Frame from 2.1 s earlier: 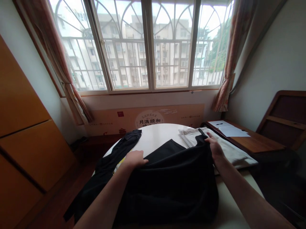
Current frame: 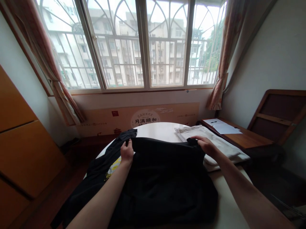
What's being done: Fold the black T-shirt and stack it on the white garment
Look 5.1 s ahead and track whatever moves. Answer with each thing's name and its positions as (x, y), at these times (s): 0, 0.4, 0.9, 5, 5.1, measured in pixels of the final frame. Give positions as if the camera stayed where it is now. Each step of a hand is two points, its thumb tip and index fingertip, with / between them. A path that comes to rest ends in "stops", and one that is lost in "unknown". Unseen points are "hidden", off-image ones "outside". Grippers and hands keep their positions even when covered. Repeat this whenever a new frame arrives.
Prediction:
black Nike T-shirt: (166, 181) (165, 180) (166, 180) (175, 207) (176, 208)
left hand: (130, 139)/(132, 140) (130, 140)/(132, 141) (129, 141)/(131, 142) outside outside
right hand: (197, 143)/(190, 141) (193, 139)/(196, 142) (200, 134)/(198, 134) outside outside

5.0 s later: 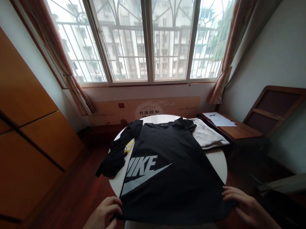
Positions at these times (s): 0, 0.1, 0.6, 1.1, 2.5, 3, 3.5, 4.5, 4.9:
black Nike T-shirt: (170, 167) (170, 167) (168, 168) (165, 155) (164, 145) (166, 145) (168, 148) (166, 150) (161, 152)
left hand: (117, 220)/(120, 222) (116, 224)/(120, 226) (125, 173)/(127, 173) (135, 125)/(133, 125) (130, 124)/(131, 123) (133, 132)/(135, 130) (135, 138)/(137, 137) (133, 139)/(136, 138) (131, 140)/(134, 139)
right hand: (232, 206)/(223, 202) (234, 208)/(224, 203) (209, 196)/(200, 192) (149, 127)/(149, 124) (145, 126)/(142, 124) (150, 125)/(145, 125) (152, 126)/(146, 124) (142, 128)/(144, 124) (140, 125)/(138, 123)

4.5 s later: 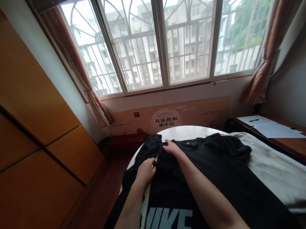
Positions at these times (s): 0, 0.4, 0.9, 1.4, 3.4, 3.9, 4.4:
black Nike T-shirt: (203, 188) (195, 190) (197, 190) (198, 191) (206, 197) (210, 192) (209, 189)
left hand: (153, 168)/(156, 166) (150, 168)/(155, 167) (160, 166)/(163, 159) (163, 169)/(158, 158) (179, 162)/(176, 149) (228, 146)/(222, 138) (223, 139)/(222, 135)
right hand: (163, 146)/(165, 140) (160, 142)/(157, 139) (159, 145)/(157, 139) (160, 148)/(161, 142) (244, 137)/(239, 137) (249, 141)/(246, 141) (229, 152)/(222, 143)

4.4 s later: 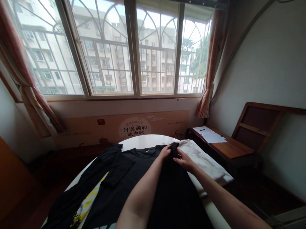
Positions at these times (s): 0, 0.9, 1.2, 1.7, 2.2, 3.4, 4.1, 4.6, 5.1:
black Nike T-shirt: (155, 198) (155, 199) (156, 198) (152, 199) (149, 202) (147, 204) (147, 204) (150, 225) outside
left hand: (174, 149)/(175, 145) (173, 147)/(173, 145) (173, 143)/(173, 142) (175, 153)/(176, 148) (184, 172)/(177, 155) outside/(190, 218) outside unknown
right hand: (173, 159)/(171, 152) (186, 164)/(180, 157) (188, 167)/(180, 163) (187, 168)/(180, 160) (188, 167)/(181, 161) (169, 150)/(169, 142) outside/(248, 209) outside unknown

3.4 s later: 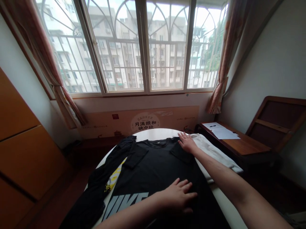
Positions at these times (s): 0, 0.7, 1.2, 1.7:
black Nike T-shirt: (160, 181) (160, 181) (164, 197) (168, 216)
left hand: (194, 215)/(197, 195) outside unknown
right hand: (179, 141)/(179, 134) (251, 213)/(253, 193) outside outside

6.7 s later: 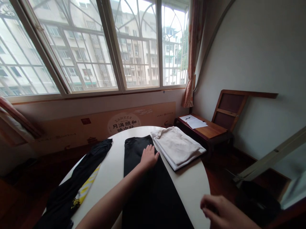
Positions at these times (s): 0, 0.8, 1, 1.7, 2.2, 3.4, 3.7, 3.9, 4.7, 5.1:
left hand: (158, 153)/(155, 146) (160, 189)/(158, 172) (160, 189)/(157, 172) unknown
right hand: (200, 207)/(200, 210) (159, 138)/(158, 135) (157, 135)/(157, 131) (152, 139)/(151, 136) (164, 136)/(162, 133) (195, 148)/(197, 151) (196, 146)/(198, 149) (196, 148)/(199, 151) (168, 138)/(168, 134) (167, 135)/(167, 131)

